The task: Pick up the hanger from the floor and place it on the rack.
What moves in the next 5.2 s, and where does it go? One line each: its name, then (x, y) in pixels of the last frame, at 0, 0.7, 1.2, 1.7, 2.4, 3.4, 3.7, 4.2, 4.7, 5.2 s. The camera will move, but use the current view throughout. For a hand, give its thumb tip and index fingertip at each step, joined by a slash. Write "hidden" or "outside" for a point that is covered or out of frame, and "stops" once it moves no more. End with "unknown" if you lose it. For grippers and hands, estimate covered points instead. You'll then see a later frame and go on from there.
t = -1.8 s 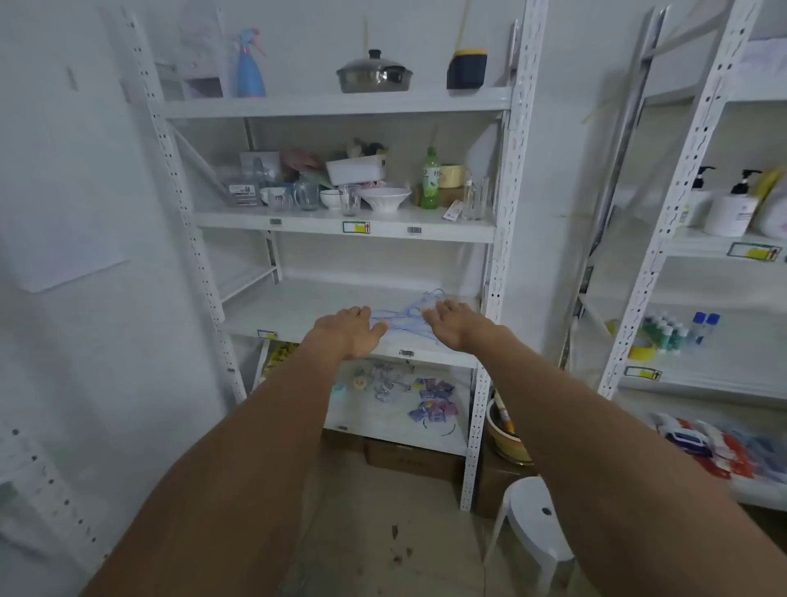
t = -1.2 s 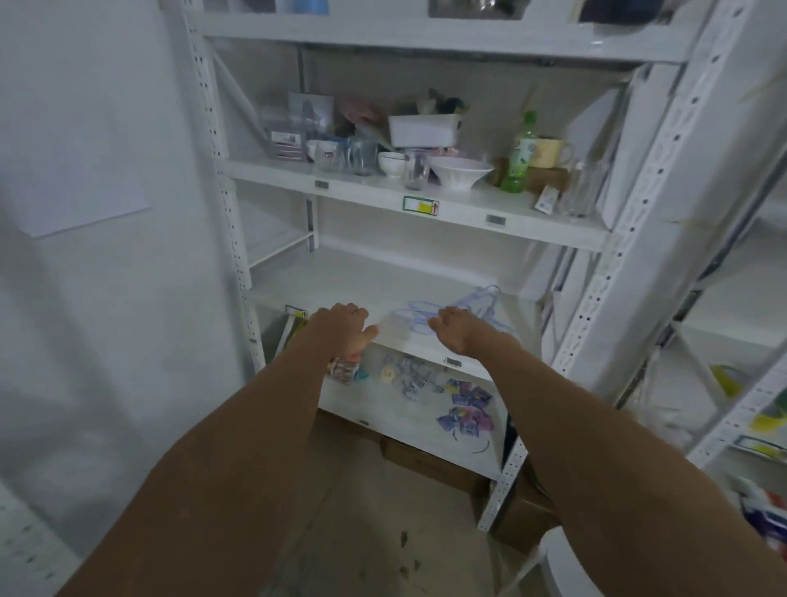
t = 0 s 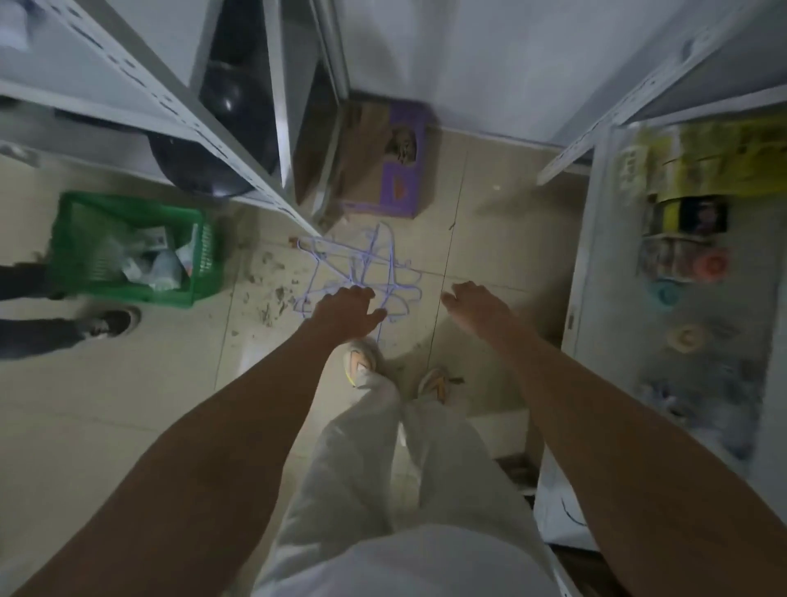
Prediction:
light blue hanger: hidden (366, 277) (358, 292) (348, 292) (337, 291) (333, 274) (332, 268) (388, 266) outside outside
pair of light blue hangers: (375, 281) (375, 281) (375, 281) (375, 281) (382, 279) (372, 260) (373, 247) (462, 296) outside outside
left hand: (384, 307)/(369, 292) (383, 299)/(375, 294) (353, 298)/(352, 297) (343, 285)/(348, 284) (340, 289)/(349, 291) (330, 270)/(346, 273) (329, 252)/(349, 259) (413, 239)/(414, 270) outside outside
right hand: (457, 297)/(454, 290) (409, 292)/(409, 289) (371, 289)/(370, 282) (357, 298)/(357, 297) (391, 283)/(394, 283) (375, 256)/(367, 264) (380, 241)/(367, 248) (469, 296)/(449, 312) outside outside

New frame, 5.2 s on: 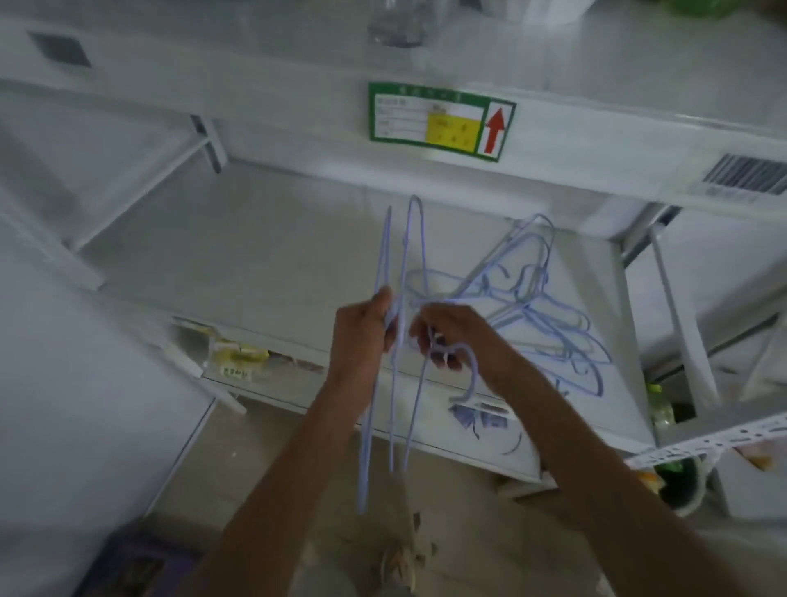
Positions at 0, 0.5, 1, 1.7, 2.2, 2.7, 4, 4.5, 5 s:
light blue hanger: (375, 351) (416, 289) (446, 306) hidden hidden hidden hidden hidden hidden
pair of light blue hangers: (412, 332) (464, 307) (501, 328) hidden hidden hidden hidden hidden hidden
left hand: (388, 291)/(392, 333) (473, 270)/(456, 287) (512, 305)/(489, 305) (425, 361)/(398, 341) outside outside outside outside outside
right hand: (423, 310)/(414, 339) (519, 280)/(493, 303) (554, 296)/(547, 304) (454, 351)/(447, 328) outside outside outside outside outside

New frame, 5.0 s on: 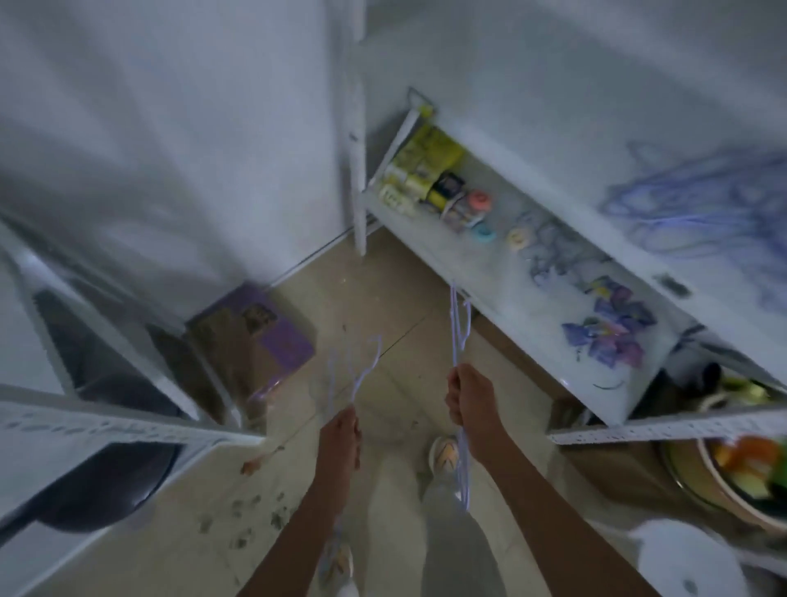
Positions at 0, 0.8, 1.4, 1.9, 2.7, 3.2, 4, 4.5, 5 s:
light blue hanger: (344, 412) (622, 257) (683, 161) (651, 171) hidden hidden hidden hidden hidden
light blue hanger: (461, 394) outside outside outside hidden hidden hidden hidden hidden
light blue hanger: (347, 423) (347, 423) (347, 423) (347, 423) (347, 423) (347, 423) (347, 417) (349, 408) (410, 385)
left hand: (352, 410)/(353, 430) (645, 214)/(663, 247) (709, 152)/(702, 162) (698, 191)/(687, 188) (491, 265)/(476, 272) (342, 465)/(334, 471) (321, 470)/(323, 466) (315, 442)/(322, 439) (354, 340)/(367, 337)
right hand: (459, 367)/(453, 384) outside outside outside (603, 241)/(584, 242) (413, 409)/(411, 400) (370, 444)/(372, 438) (370, 427)/(376, 429) (455, 423)/(446, 424)

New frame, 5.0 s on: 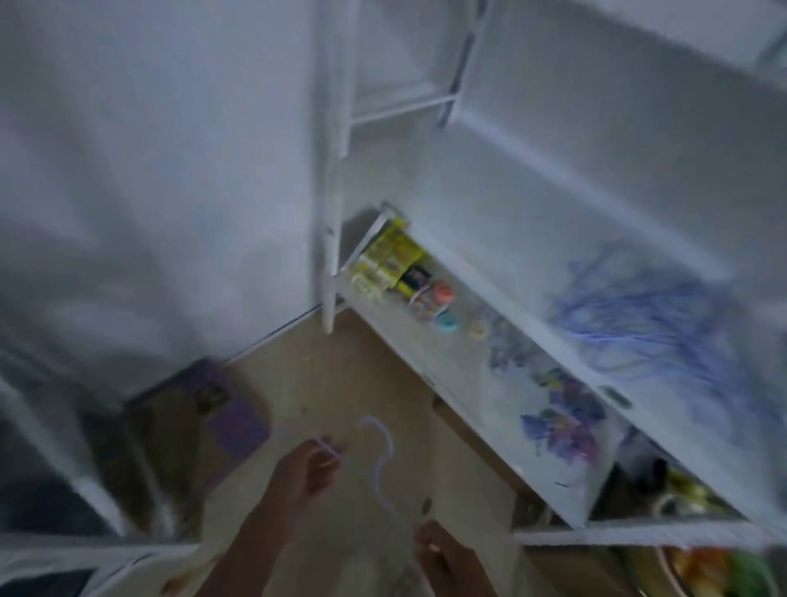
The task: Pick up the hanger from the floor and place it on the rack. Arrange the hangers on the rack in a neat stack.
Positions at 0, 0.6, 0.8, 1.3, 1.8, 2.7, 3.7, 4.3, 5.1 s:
light blue hanger: (375, 499) (562, 379) (583, 350) (645, 283) (650, 292) (641, 289) (641, 289) (652, 289) (643, 281)
left hand: (319, 448)/(333, 445) (504, 306)/(521, 317) (534, 278)/(550, 287) (619, 220)/(627, 223) (615, 268)/(617, 274) (572, 325)/(573, 300) (569, 347)/(577, 324) (617, 320)/(614, 308) (667, 272)/(680, 282)
right hand: (421, 545)/(412, 547) (661, 459)/(641, 479) (666, 407)/(661, 419) (709, 323)/(699, 327) (697, 347)/(695, 345) (648, 378)/(653, 358) (678, 346)/(673, 338) (693, 326)/(690, 331) (709, 305)/(696, 304)

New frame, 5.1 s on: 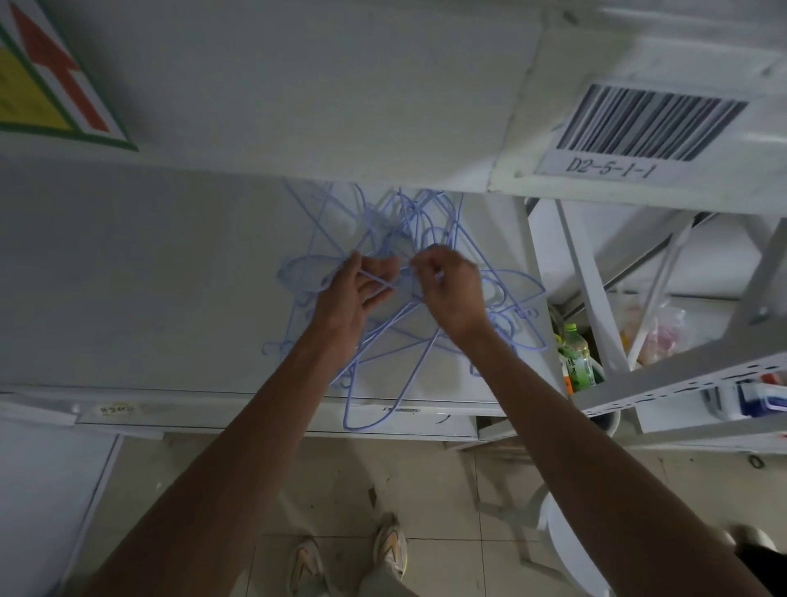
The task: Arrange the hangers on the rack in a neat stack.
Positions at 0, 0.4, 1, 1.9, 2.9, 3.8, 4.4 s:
light blue hanger: (363, 252) (327, 274) (324, 303) (320, 335) (203, 375) (217, 364) (255, 353)
light blue hanger: hidden (464, 291) (503, 255) (317, 340) (173, 389) (193, 375) (246, 355)
light blue hanger: hidden hidden hidden hidden hidden (291, 297) (334, 288)
left hand: (362, 256)/(379, 268) (304, 219)/(309, 252) (319, 230)/(330, 259) (313, 284)/(341, 293) (189, 298)/(228, 312) (209, 293)/(234, 316) (258, 284)/(285, 298)
right hand: (425, 264)/(415, 268) (432, 297)/(437, 306) (505, 222)/(487, 229) (322, 308)/(301, 301) (189, 368)/(171, 361) (319, 360)/(310, 373) (384, 291)/(394, 307)

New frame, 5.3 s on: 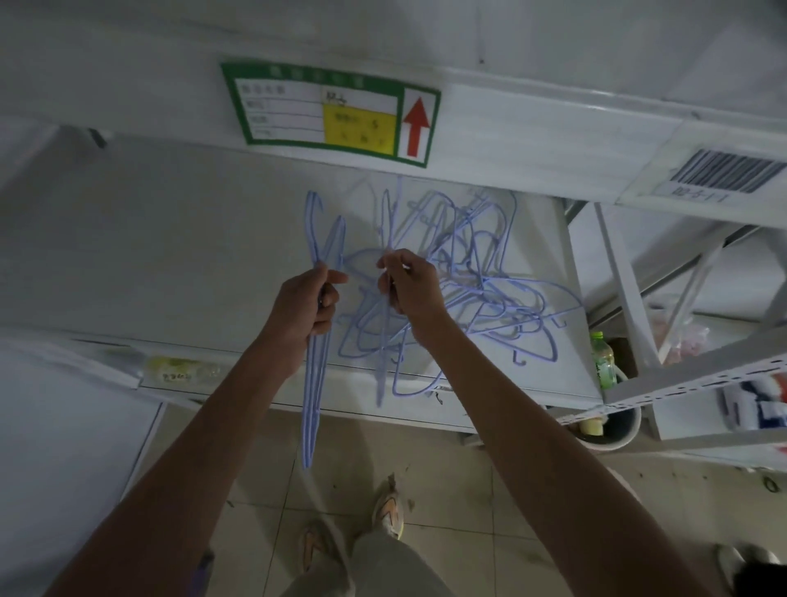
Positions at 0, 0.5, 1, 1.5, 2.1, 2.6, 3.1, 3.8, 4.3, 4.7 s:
light blue hanger: (318, 332) (297, 340) (317, 336) (336, 323) (371, 318) (373, 309) (372, 307) (339, 326) (325, 345) (300, 353)
light blue hanger: (321, 332) (299, 340) (319, 336) (339, 324) (373, 318) (375, 309) (374, 308) (341, 326) (327, 345) (301, 353)
light blue hanger: (387, 295) (302, 338) (321, 337) (341, 324) (376, 318) (379, 309) (378, 307) (344, 326) (327, 346) (300, 354)
light blue hanger: hidden hidden hidden hidden (454, 310) (451, 313) (451, 316) (443, 304) (383, 323) (352, 329)
light blue hanger: hidden hidden hidden hidden hidden hidden (427, 284) (378, 295) (366, 321) (355, 328)
left hand: (324, 265)/(347, 281) (304, 275)/(329, 287) (324, 282)/(342, 284) (358, 266)/(373, 280) (421, 291)/(428, 292) (426, 291)/(420, 293) (427, 302)/(418, 305) (379, 297)/(376, 298) (367, 313)/(365, 316) (343, 306)/(347, 318)
right hand: (391, 255)/(382, 269) (308, 300)/(305, 296) (472, 318)/(468, 335) (447, 311)/(447, 328) (484, 329)/(480, 335) (476, 317)/(474, 329) (467, 318)/(465, 321) (469, 287)/(451, 283) (394, 283)/(380, 289) (356, 277)/(349, 286)

